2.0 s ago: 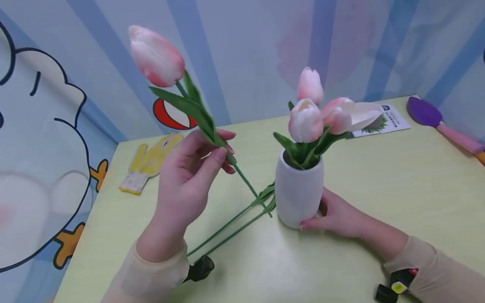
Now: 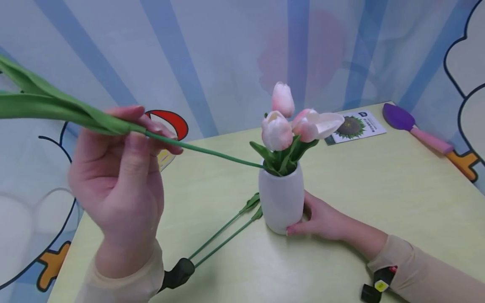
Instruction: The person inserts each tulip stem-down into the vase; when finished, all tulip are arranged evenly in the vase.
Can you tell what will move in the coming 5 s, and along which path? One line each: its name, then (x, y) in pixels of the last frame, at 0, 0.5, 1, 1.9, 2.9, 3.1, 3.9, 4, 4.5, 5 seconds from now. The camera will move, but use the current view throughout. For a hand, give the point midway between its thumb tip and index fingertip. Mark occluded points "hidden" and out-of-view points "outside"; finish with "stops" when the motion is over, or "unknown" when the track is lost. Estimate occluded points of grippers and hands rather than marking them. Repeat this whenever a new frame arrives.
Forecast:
pink tulip with green stem: (102, 123) (136, 121) (162, 119) (201, 134) (222, 138) (232, 141) (247, 146) (248, 146) (249, 146) (257, 151)
left hand: (151, 125) (182, 129) (204, 133) (235, 150) (248, 153) (253, 155) (255, 152) (256, 152) (255, 145) (261, 150)

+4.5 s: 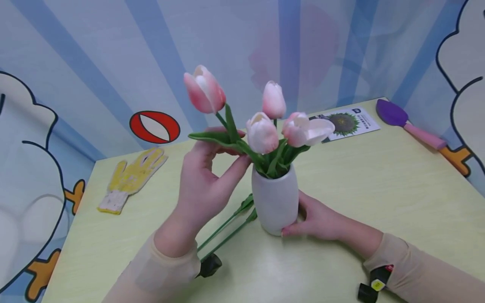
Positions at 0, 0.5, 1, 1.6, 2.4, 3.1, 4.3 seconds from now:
pink tulip with green stem: (241, 146) (250, 151) (252, 153) (249, 134) (243, 130) stops
pink tulip with green stem: (240, 209) (240, 209) (240, 209) (240, 209) (240, 209) (240, 208) (234, 195)
left hand: (247, 147) (253, 151) (251, 151) (247, 149) (242, 197) (239, 206) (232, 200)

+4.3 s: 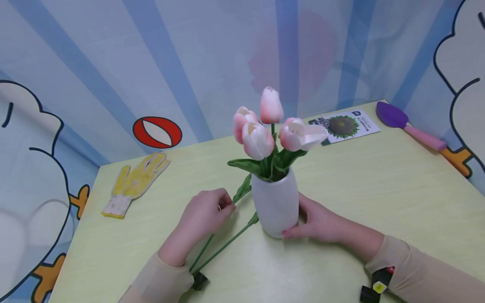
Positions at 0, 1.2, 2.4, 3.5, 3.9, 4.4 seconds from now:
pink tulip with green stem: (236, 199) (214, 176) (191, 165) (165, 157) (158, 150) hidden
left hand: (234, 204) (219, 179) (202, 170) (183, 164) (181, 156) unknown

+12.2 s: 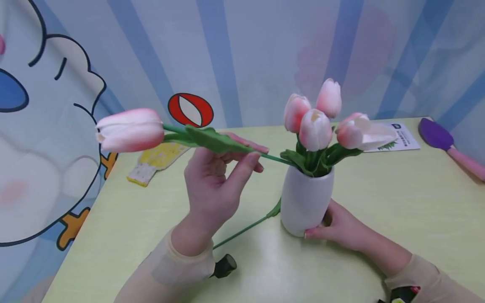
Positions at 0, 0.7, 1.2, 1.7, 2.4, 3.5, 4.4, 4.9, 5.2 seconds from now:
pink tulip with green stem: (224, 144) (237, 146) (259, 152) (269, 152) (278, 153) (295, 154) (299, 157) stops
left hand: (251, 149) (260, 153) (273, 158) (279, 159) (282, 160) (290, 162) stops

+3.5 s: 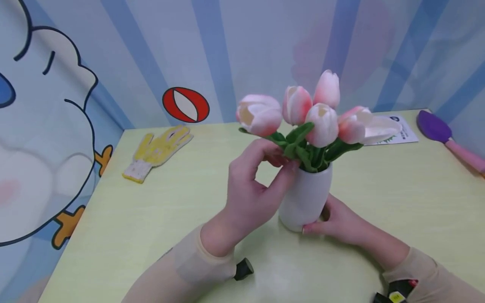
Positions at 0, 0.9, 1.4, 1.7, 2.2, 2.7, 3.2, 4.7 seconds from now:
pink tulip with green stem: (269, 209) (269, 209) (269, 209) (269, 209) (269, 209) (269, 209) (267, 210) (260, 200)
left hand: (287, 157) (290, 159) (292, 159) (290, 156) (274, 162) (262, 189) (259, 211) (246, 206)

